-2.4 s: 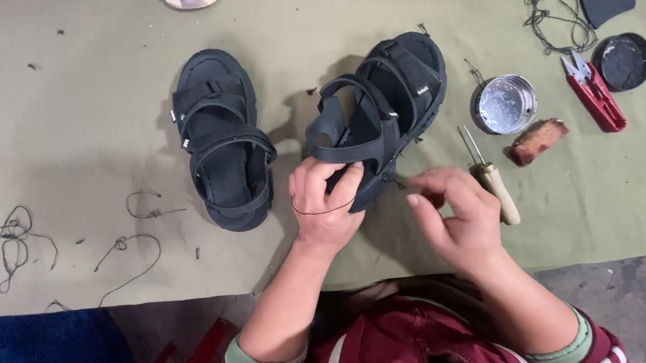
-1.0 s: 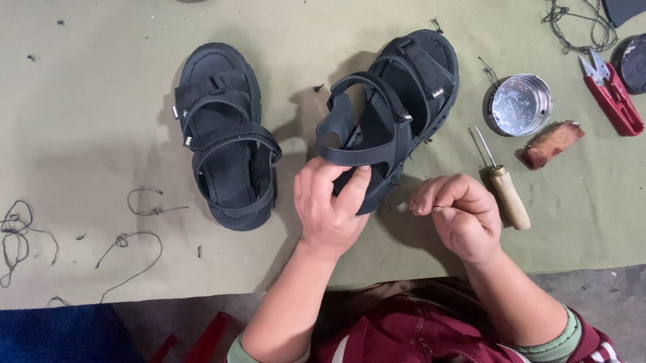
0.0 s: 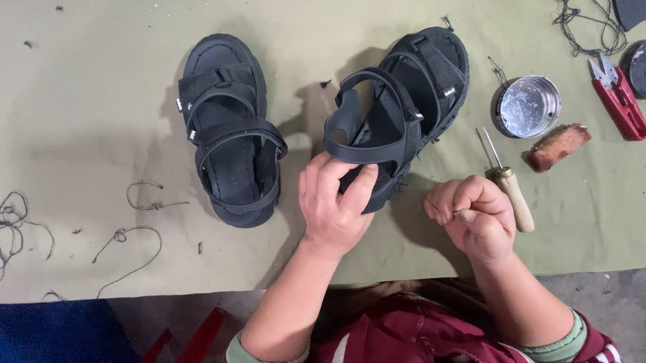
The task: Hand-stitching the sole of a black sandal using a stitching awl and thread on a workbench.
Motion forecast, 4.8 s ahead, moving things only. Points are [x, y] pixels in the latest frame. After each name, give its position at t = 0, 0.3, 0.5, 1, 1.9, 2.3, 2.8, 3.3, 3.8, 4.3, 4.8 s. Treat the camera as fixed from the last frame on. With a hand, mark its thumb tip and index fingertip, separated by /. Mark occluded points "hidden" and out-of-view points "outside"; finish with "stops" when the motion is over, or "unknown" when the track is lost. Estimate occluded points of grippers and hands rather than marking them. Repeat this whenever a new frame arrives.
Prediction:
black sandal: [397, 117] [399, 116] [400, 115] [398, 117] [395, 120] [408, 118] [427, 133] [445, 139] [446, 134] [440, 130] [439, 133]
black stitching thread: [419, 193] [418, 193] [420, 192] [427, 194] [439, 200] [425, 194] [425, 194] [426, 195] [394, 173] [392, 171] [391, 195]
left hand: [361, 166]/[377, 167] [361, 165]/[377, 166] [364, 165]/[379, 165] [360, 165]/[375, 168] [357, 170]/[371, 168] [371, 185]/[390, 170] [421, 205]/[425, 201] [446, 199]/[436, 196] [428, 197]/[440, 198] [426, 193]/[436, 199] [427, 216]/[429, 222]
right hand: [462, 218]/[460, 215] [468, 220]/[467, 218] [473, 220]/[472, 217] [468, 222]/[466, 221] [462, 234]/[461, 242] [454, 252]/[442, 242] [532, 212]/[530, 207] [474, 233]/[472, 228] [443, 199]/[449, 190] [450, 191]/[446, 197] [450, 220]/[449, 219]

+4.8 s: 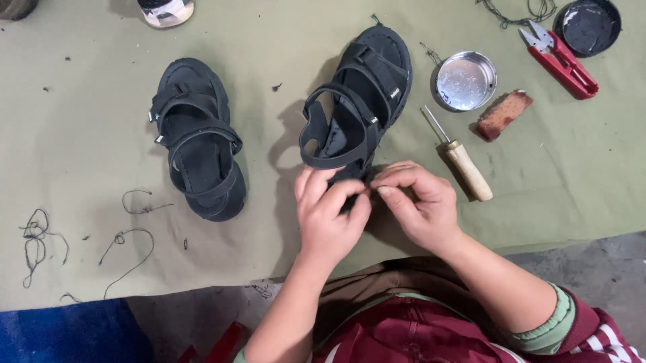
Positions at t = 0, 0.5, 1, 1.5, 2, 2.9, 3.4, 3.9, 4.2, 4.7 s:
black stitching thread: [369, 188] [360, 194] [360, 177] [354, 183] [357, 187] [370, 185] stops
left hand: [363, 186]/[363, 190] [349, 187]/[360, 189] [345, 180]/[347, 181] [341, 174]/[345, 175] [336, 169]/[342, 171] [341, 174]/[344, 170] [340, 168]/[342, 165] [339, 171]/[345, 170] stops
right hand: [380, 185]/[379, 185] [364, 207]/[361, 204] [366, 176]/[361, 171] [357, 171]/[358, 162] [350, 166]/[345, 164] [362, 161]/[356, 167] [358, 164]/[357, 168] [357, 165]/[359, 164] [354, 165]/[352, 167] [354, 163]/[352, 163]

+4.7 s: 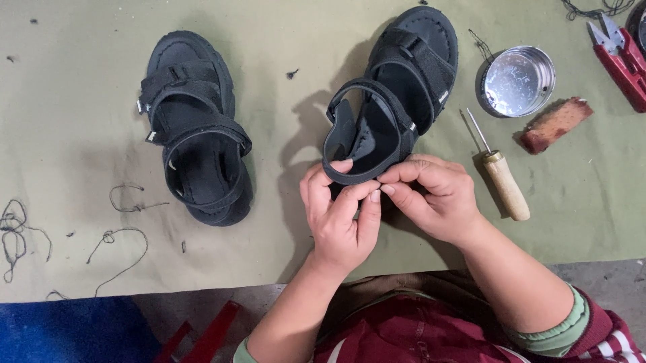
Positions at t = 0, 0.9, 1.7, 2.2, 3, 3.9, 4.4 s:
black stitching thread: [381, 185] [385, 181] [379, 187] [374, 188] [380, 193] [381, 198] [380, 198]
left hand: [371, 190]/[377, 189] [370, 188]/[380, 184] [370, 184]/[377, 187] [359, 190]/[367, 189] [370, 223]/[367, 212] [375, 204]/[365, 203] [371, 194]/[371, 197]
right hand: [385, 180]/[383, 180] [396, 174]/[391, 179] [383, 184]/[381, 185] [384, 184]/[377, 184] [389, 188]/[381, 190] [387, 188]/[380, 188] [389, 198]/[388, 203]

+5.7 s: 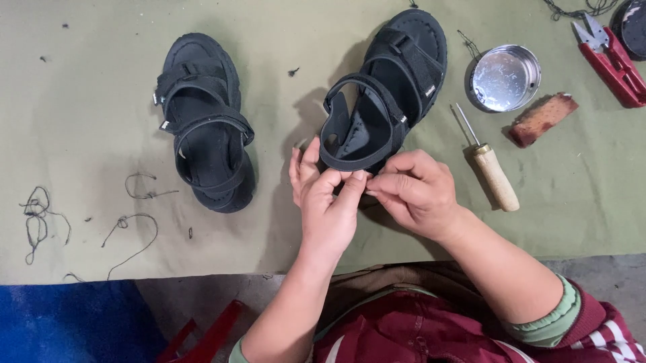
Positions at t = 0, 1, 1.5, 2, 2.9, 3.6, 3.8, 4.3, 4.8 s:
left hand: [361, 175]/[364, 177] [363, 179]/[365, 177] [363, 180]/[367, 179] [362, 179]/[368, 178] [365, 178]/[367, 172] [360, 178]/[364, 179] [360, 180]/[364, 182] [350, 184]/[352, 185] [342, 197]/[340, 192]
right hand: [376, 181]/[369, 183] [380, 168]/[380, 168] [377, 171]/[371, 170] [382, 169]/[377, 167] [382, 171]/[378, 169] [379, 170]/[371, 163] [378, 171]/[370, 164] [379, 172]/[375, 171] [383, 170]/[376, 172]

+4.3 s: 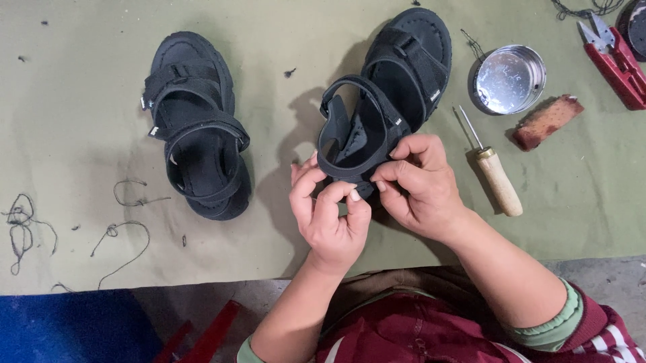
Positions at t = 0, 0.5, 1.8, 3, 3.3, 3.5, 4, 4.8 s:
black stitching thread: [367, 187] [374, 187] [381, 207] [372, 193] [379, 182] stops
left hand: [350, 191]/[353, 192] [343, 206]/[340, 200] [360, 209]/[362, 206] [362, 184]/[365, 186] [369, 185]/[368, 184] [370, 184]/[371, 182] stops
right hand: [381, 178]/[376, 177] [385, 177]/[377, 178] [387, 177]/[381, 179] [382, 196]/[379, 197] [395, 180]/[387, 180] [394, 180]/[387, 180] [391, 174]/[384, 174] [388, 177]/[389, 174]

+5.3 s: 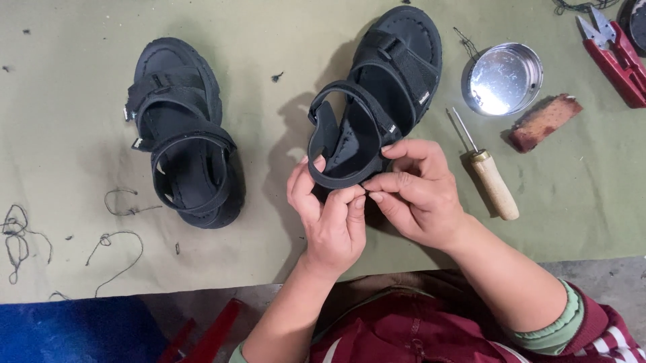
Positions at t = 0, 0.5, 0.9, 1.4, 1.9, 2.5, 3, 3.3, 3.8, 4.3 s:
black sandal: [374, 103] [374, 102] [375, 101] [375, 102] [375, 102] [375, 102] [375, 103] [374, 111] [372, 119] [366, 118]
black stitching thread: [365, 191] [369, 189] [374, 192] [371, 187] [368, 190] [359, 192] [358, 194] [385, 207] [380, 195] [380, 210]
left hand: [358, 198]/[359, 195] [361, 197]/[365, 192] [367, 203]/[367, 199] [359, 190]/[365, 187] [358, 188]/[363, 193] [341, 195]/[348, 195] [339, 197]/[343, 197] [358, 208]/[345, 193] [361, 205]/[340, 171] [353, 205]/[341, 170]
right hand: [377, 188]/[370, 185] [377, 185]/[374, 184] [381, 185]/[378, 183] [378, 185]/[377, 186] [377, 185]/[374, 185] [374, 186]/[370, 186] [374, 188]/[368, 194] [417, 182]/[416, 170] [392, 187]/[390, 185] [406, 191]/[389, 194]

